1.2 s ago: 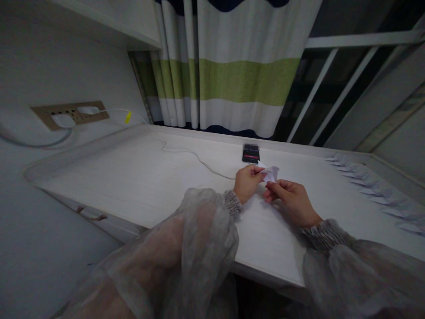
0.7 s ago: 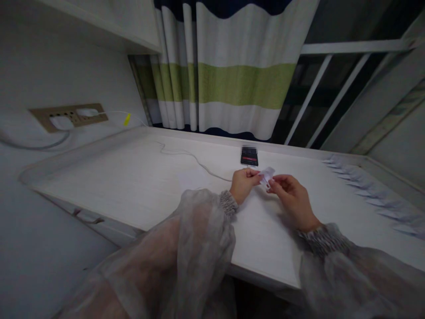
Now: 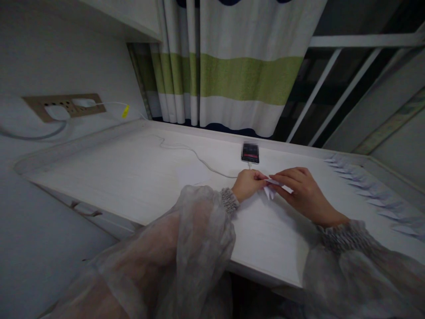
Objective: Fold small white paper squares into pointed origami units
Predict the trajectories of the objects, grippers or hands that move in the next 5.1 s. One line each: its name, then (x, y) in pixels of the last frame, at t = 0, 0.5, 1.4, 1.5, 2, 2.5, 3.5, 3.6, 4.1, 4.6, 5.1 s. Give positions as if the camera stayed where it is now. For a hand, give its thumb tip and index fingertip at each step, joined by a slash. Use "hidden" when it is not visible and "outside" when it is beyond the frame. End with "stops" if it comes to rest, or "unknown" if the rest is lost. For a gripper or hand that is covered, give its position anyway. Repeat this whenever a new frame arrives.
right hand: (273, 185)/(268, 180) (272, 186)/(269, 184) (271, 187)/(268, 185) (271, 186)/(267, 185) (271, 186)/(268, 184) (271, 186)/(271, 186) (270, 186)/(267, 185) (270, 187)/(267, 186) (271, 186)/(269, 191) (276, 182)/(272, 180) (274, 182)/(272, 184)

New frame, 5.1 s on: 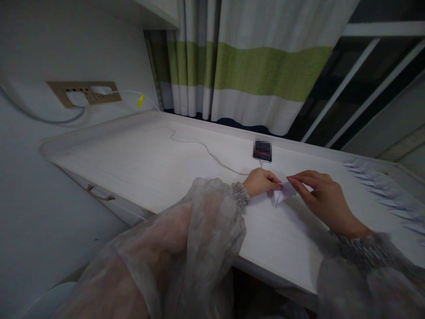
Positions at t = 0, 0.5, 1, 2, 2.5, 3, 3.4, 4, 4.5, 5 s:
white folded origami paper: (284, 191) (284, 193) (286, 193) (290, 189) (289, 176) (286, 178) (286, 181) (285, 180) (286, 185) (286, 188)
left hand: (282, 189)/(282, 187) (284, 190)/(285, 190) (288, 192)/(289, 187) (290, 187)/(288, 176) (292, 176)/(283, 163) (294, 180)/(283, 168) (295, 173)/(284, 170) (295, 180)/(285, 170) (297, 187)/(292, 175) (294, 189)/(292, 178)
right hand: (290, 181)/(287, 183) (292, 180)/(289, 185) (288, 180)/(287, 185) (287, 179)/(289, 180) (304, 172)/(296, 172) (295, 176)/(290, 175) (291, 175)/(290, 175) (291, 175)/(292, 173) (294, 174)/(291, 173) (296, 174)/(294, 176)

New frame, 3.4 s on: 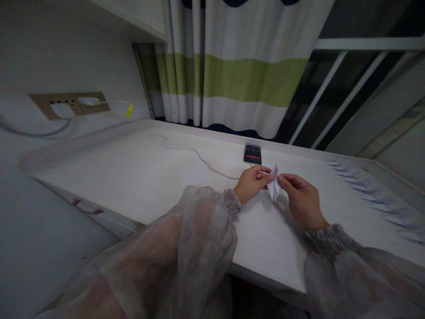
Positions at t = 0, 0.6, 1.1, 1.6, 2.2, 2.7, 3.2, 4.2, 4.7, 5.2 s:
white folded origami paper: (273, 183) (272, 182) (273, 187) (274, 191) (275, 192) (273, 193) (274, 194) (268, 174) (270, 179) (271, 185)
left hand: (280, 176)/(271, 173) (280, 183)/(271, 173) (282, 189)/(278, 178) (281, 192)/(279, 181) (280, 196)/(280, 185) (278, 196)/(278, 186) (279, 196)/(280, 188) (273, 175)/(263, 159) (276, 175)/(271, 177) (278, 177)/(272, 179)
right hand: (277, 178)/(277, 177) (277, 178)/(278, 175) (280, 177)/(277, 176) (281, 177)/(280, 179) (285, 175)/(285, 176) (280, 176)/(279, 178) (285, 174)/(285, 183) (276, 176)/(271, 185) (270, 181)/(274, 193) (277, 178)/(272, 184)

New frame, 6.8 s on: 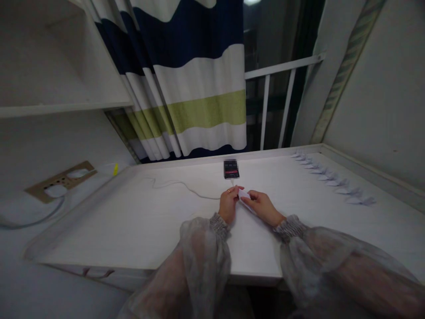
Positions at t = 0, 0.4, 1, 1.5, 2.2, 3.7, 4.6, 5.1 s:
white folded origami paper: (244, 197) (245, 200) (245, 199) (243, 197) (234, 190) (241, 193) (246, 208) (245, 207)
left hand: (240, 186)/(243, 190) (226, 180)/(232, 184) (247, 193)/(244, 194) (242, 188)/(240, 192) (227, 182)/(224, 190) (231, 183)/(237, 190) (235, 208)/(242, 210) (234, 214)/(240, 216)
right hand: (242, 198)/(249, 204) (242, 199)/(249, 205) (246, 195)/(247, 204) (245, 195)/(248, 205) (253, 188)/(253, 197) (249, 195)/(251, 204) (257, 207)/(250, 206) (259, 210)/(249, 208)

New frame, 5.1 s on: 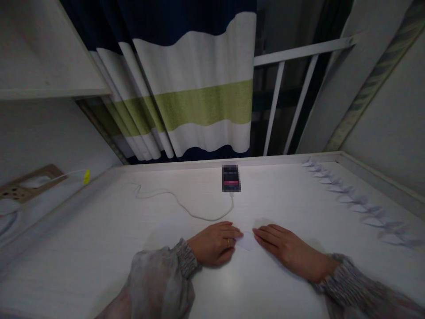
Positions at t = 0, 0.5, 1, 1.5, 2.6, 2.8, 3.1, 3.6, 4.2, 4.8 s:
white folded origami paper: (247, 241) (252, 244) (245, 252) (247, 249) (246, 241) stops
left hand: (233, 252)/(240, 254) (239, 254)/(249, 249) (240, 266)/(248, 253) (230, 266)/(241, 251) (243, 243)/(247, 242) (244, 243)/(249, 243) (244, 243)/(249, 243) (243, 245)/(248, 242) (245, 248)/(245, 246) (242, 243)/(242, 245)
right hand: (266, 248)/(252, 240) (264, 246)/(249, 236) (262, 271)/(244, 246) (274, 269)/(255, 248) (245, 252)/(247, 251) (246, 251)/(249, 253) (248, 249)/(246, 251) (249, 245)/(248, 249) (250, 240)/(250, 247) (252, 240)/(253, 246)

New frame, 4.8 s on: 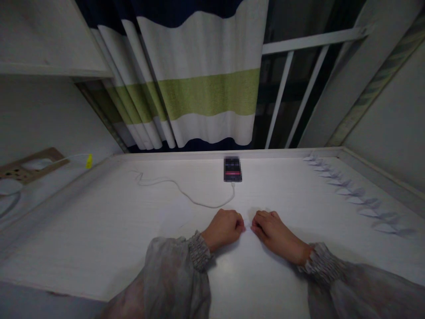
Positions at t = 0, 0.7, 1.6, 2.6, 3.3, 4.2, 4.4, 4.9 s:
right hand: (253, 226)/(253, 231) (252, 225)/(254, 230) (253, 226)/(255, 225) (254, 229)/(256, 227) (261, 230)/(259, 229) (260, 229)/(259, 226) (260, 227)/(258, 222) (255, 232)/(251, 232)

